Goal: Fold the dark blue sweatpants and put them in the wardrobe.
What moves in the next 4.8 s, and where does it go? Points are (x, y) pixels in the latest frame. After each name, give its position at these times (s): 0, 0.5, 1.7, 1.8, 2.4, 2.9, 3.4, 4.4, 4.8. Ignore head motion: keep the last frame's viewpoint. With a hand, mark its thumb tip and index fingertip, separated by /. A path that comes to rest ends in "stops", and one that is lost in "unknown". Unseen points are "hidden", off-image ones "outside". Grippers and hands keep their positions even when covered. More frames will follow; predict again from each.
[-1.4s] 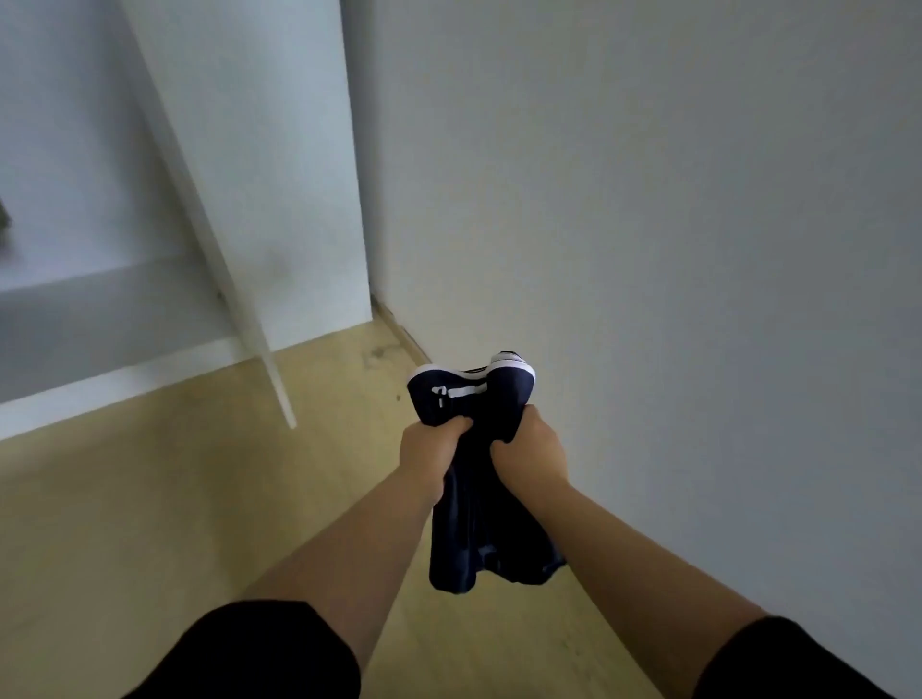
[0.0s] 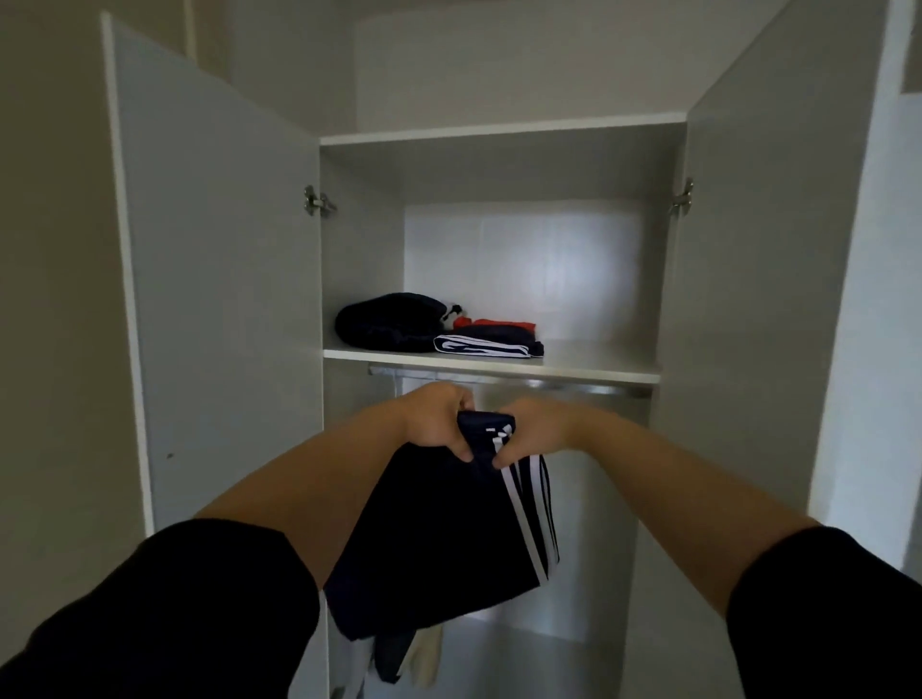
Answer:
dark blue striped sweatpants: (447, 526) (438, 439) (495, 249) (495, 241) (490, 333) (497, 344) (498, 332) (474, 330) (474, 330)
white wardrobe door: (756, 346) (756, 346) (756, 346) (756, 346) (756, 346) (756, 346) (756, 346) (764, 423) (707, 457)
left hand: (469, 463)/(468, 429) (460, 360)/(455, 348) (471, 226)/(478, 222) (468, 240)/(476, 232) (457, 325)/(472, 319) (485, 326)/(481, 325) (485, 330)/(485, 323) (778, 557)/(767, 471) (749, 621)/(698, 508)
right hand: (490, 466)/(498, 452) (473, 368)/(463, 364) (515, 229)/(513, 223) (516, 241)/(512, 232) (507, 332)/(495, 318) (499, 326)/(507, 330) (511, 327)/(521, 333) (840, 476)/(823, 430) (772, 518)/(709, 461)

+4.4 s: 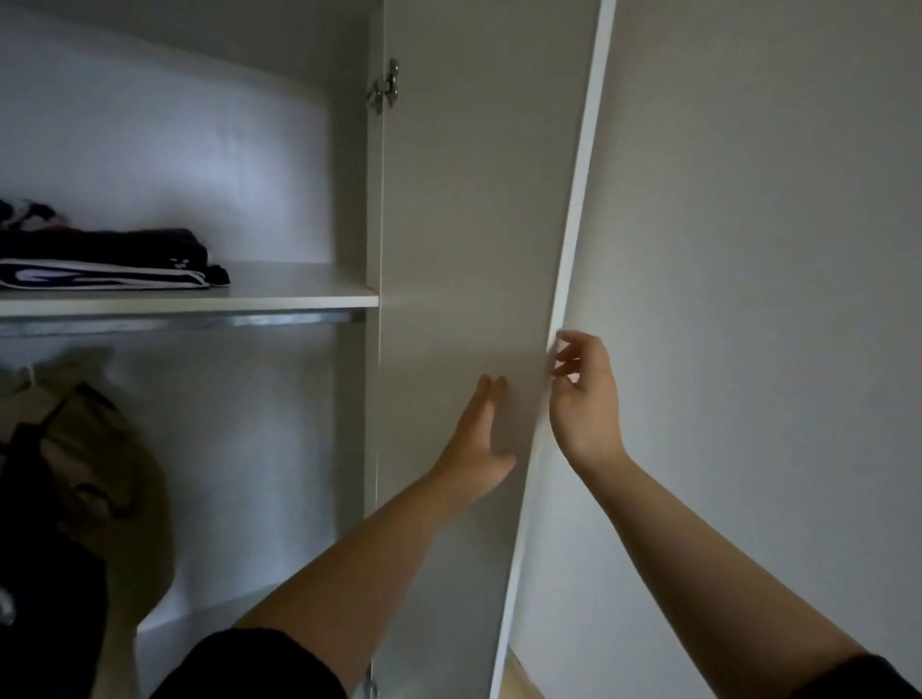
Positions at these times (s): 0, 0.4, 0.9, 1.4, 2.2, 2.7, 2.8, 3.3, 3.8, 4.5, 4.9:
white wardrobe door: (468, 331) (451, 387) (305, 367) (239, 346) (248, 321) (261, 313) stops
left hand: (510, 452)/(494, 378) (501, 520)/(446, 431) (246, 541)/(249, 536) (146, 466)/(155, 450) (124, 446)/(134, 441) outside outside unknown
right hand: (562, 375)/(551, 337) (524, 429)/(479, 390) (275, 457)/(251, 463) (165, 406)/(140, 415) (148, 393)/(139, 394) outside outside unknown

